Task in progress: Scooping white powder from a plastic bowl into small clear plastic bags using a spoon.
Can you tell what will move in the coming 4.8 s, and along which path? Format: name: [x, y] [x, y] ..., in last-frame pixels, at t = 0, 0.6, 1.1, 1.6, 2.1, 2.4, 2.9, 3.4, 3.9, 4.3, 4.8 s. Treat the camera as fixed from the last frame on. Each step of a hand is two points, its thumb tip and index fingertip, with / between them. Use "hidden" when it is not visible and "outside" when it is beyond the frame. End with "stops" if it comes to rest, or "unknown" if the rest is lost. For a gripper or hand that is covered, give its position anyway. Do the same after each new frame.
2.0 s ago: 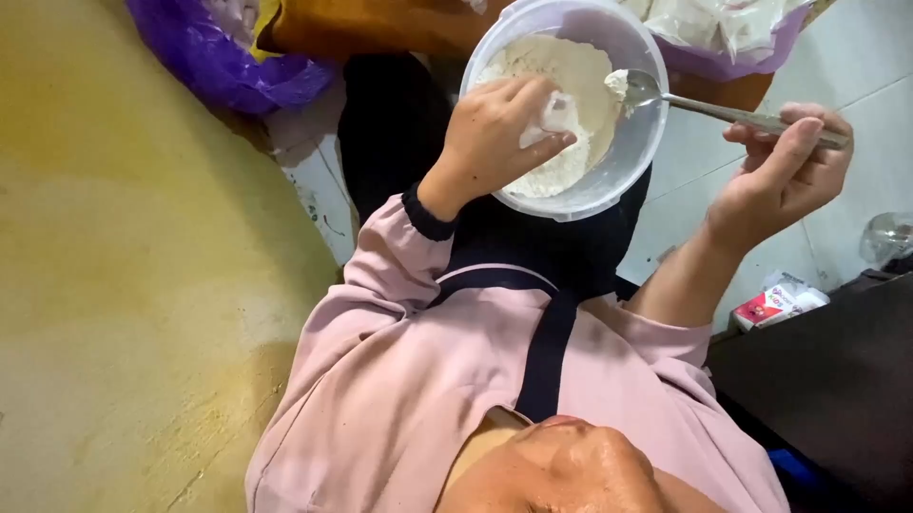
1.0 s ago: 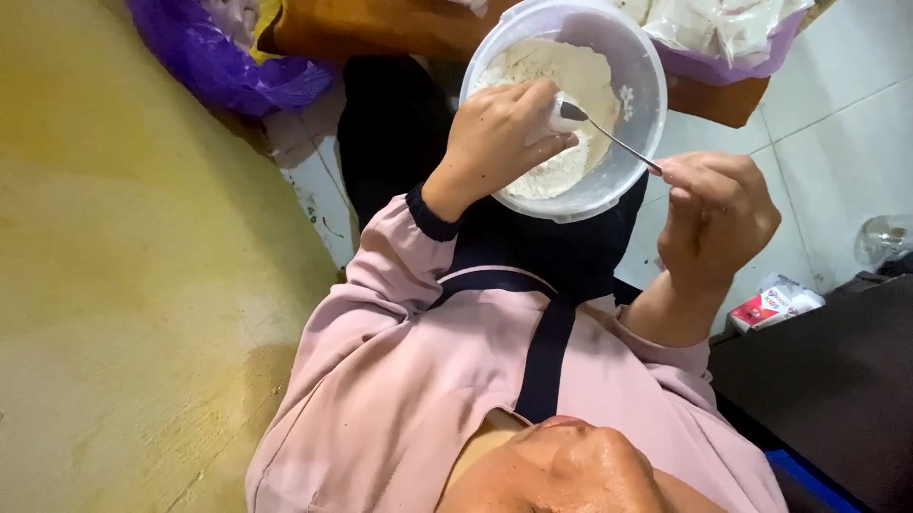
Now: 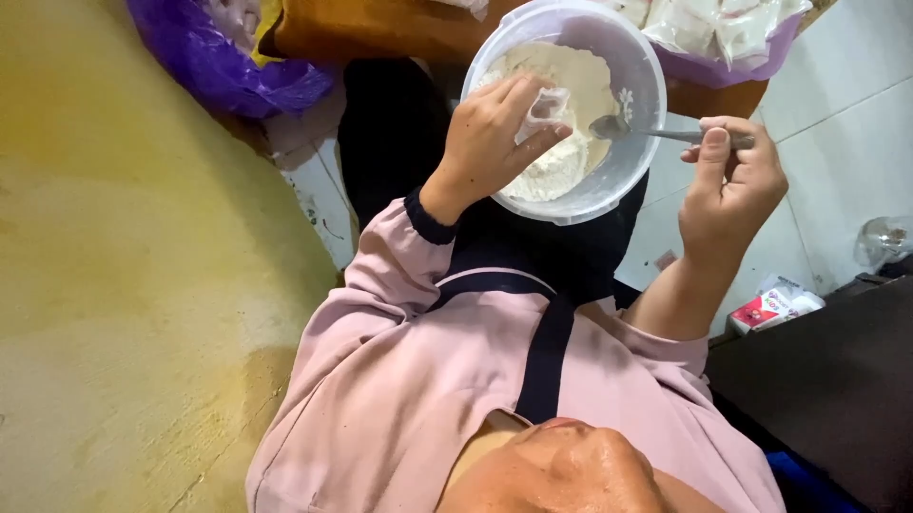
long metal spoon: [671, 134] [635, 151] [666, 137] [723, 127] [635, 142] [633, 139] [656, 143] [666, 134] [643, 138] [646, 140] [706, 136]
left hand: [570, 128]/[545, 90] [569, 127]/[546, 88] [573, 132]/[547, 91] [568, 145]/[547, 104] [566, 141]/[541, 105] [569, 135]/[540, 104] [572, 132]/[545, 91] [574, 150]/[555, 106] [578, 151]/[554, 101] [577, 151]/[554, 99] [566, 146]/[549, 99]
right hand: [714, 128]/[703, 129] [671, 136]/[661, 135] [728, 126]/[711, 127] [813, 144]/[791, 137] [687, 155]/[684, 154] [681, 169]/[677, 167] [693, 141]/[689, 137] [708, 130]/[696, 128] [674, 130]/[668, 127] [682, 126]/[670, 125] [775, 139]/[758, 133]

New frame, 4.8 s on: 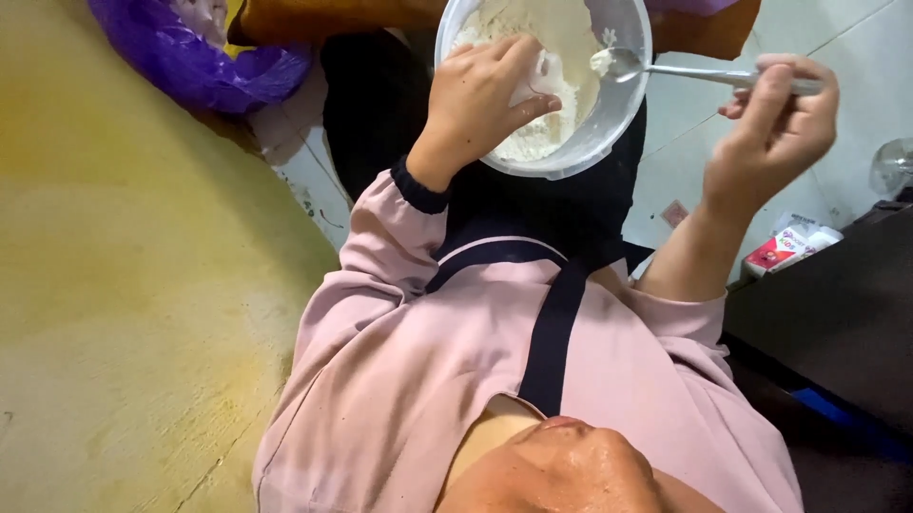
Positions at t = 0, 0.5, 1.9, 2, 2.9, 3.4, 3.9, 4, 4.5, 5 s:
long metal spoon: [706, 74] [725, 73] [722, 77] [718, 78] [597, 102] [632, 94] [642, 92] [641, 89] [623, 107] [611, 122]
right hand: [783, 68]/[765, 63] [812, 79]/[801, 68] [813, 85]/[802, 73] [808, 84]/[795, 73] [644, 125]/[642, 126] [698, 116]/[692, 121] [677, 83]/[671, 83] [673, 78]/[667, 78] [651, 91]/[648, 90] [648, 96]/[641, 97]

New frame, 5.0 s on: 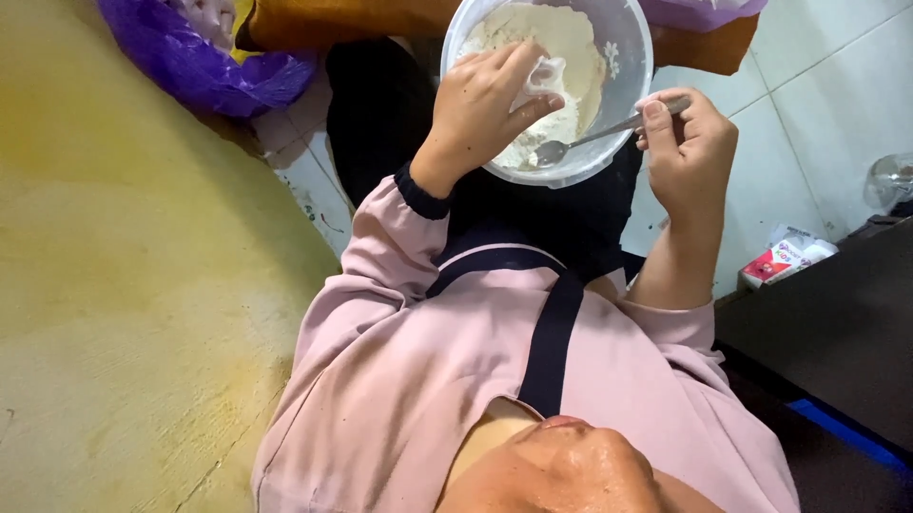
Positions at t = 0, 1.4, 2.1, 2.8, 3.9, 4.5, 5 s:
long metal spoon: [613, 130] [624, 124] [705, 84] [675, 85] [622, 111] [643, 106] [667, 102]
right hand: [650, 105]/[643, 105] [669, 97]/[660, 98] [788, 85]/[772, 81] [746, 122]/[734, 113] [645, 99]/[640, 96] [682, 88]/[670, 89] [722, 84]/[706, 83]

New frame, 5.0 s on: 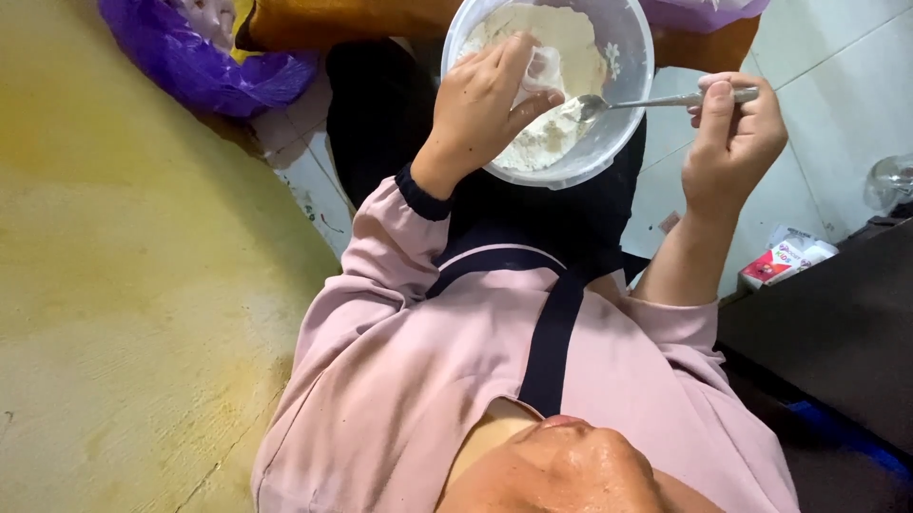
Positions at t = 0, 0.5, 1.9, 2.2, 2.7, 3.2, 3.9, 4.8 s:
long metal spoon: [666, 101] [694, 89] [593, 118] [598, 114] [638, 116] [664, 96] [639, 108] [629, 124]
left hand: [564, 98]/[529, 48] [560, 107]/[532, 46] [560, 106]/[538, 59] [566, 103]/[535, 67] [562, 100]/[534, 61] [546, 83]/[538, 53] [559, 100]/[527, 58] [560, 103]/[529, 57]
right hand: [721, 83]/[705, 82] [773, 88]/[751, 82] [623, 147]/[627, 144] [631, 138]/[634, 138] [695, 170]/[688, 162] [724, 124]/[713, 116] [670, 107]/[667, 105] [670, 112]/[662, 110]

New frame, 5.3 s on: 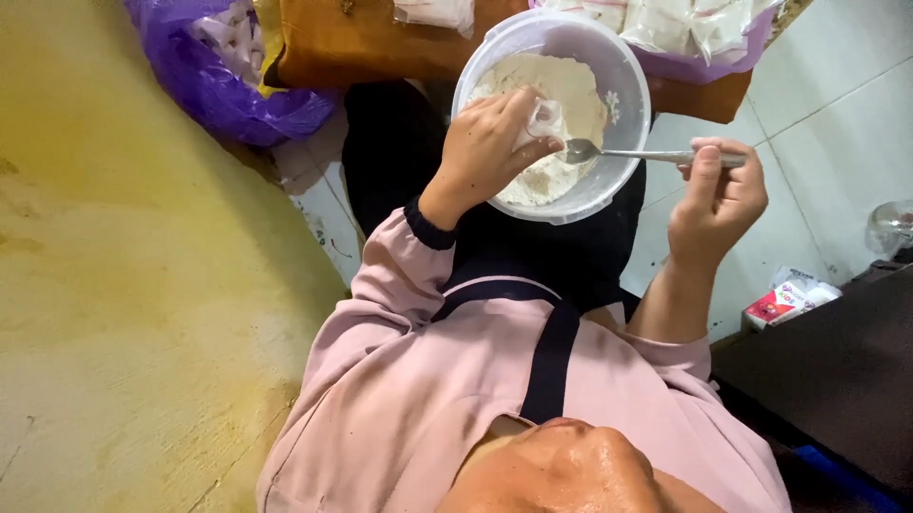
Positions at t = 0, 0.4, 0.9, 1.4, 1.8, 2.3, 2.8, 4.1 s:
long metal spoon: [652, 154] [673, 150] [691, 147] [699, 145] [689, 143] [616, 153] [655, 135] [620, 158]
left hand: [562, 144]/[532, 94] [563, 149]/[533, 109] [562, 152]/[534, 114] [561, 152]/[533, 117] [559, 156]/[537, 114] stops
right hand: [709, 151]/[698, 146] [742, 154]/[731, 147] [765, 149]/[748, 143] [776, 147]/[762, 143] [768, 147]/[753, 140] [661, 177]/[661, 176] [688, 140]/[685, 141] [646, 149]/[644, 145]

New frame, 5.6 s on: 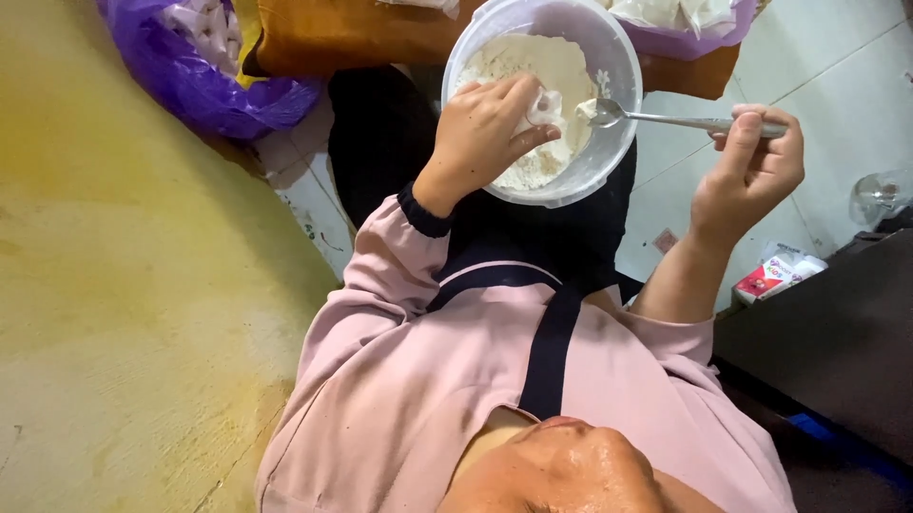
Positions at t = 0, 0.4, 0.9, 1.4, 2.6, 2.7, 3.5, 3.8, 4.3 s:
long metal spoon: [685, 121] [687, 122] [619, 138] [652, 112] [629, 134] [637, 132] [670, 115] [671, 114] [688, 112]
right hand: [753, 115]/[740, 111] [765, 128]/[751, 122] [671, 163]/[670, 159] [686, 119]/[683, 119] [660, 120]/[655, 122] [673, 117]/[666, 118] [730, 111]/[717, 108] [733, 106]/[718, 106] [762, 112]/[744, 108]

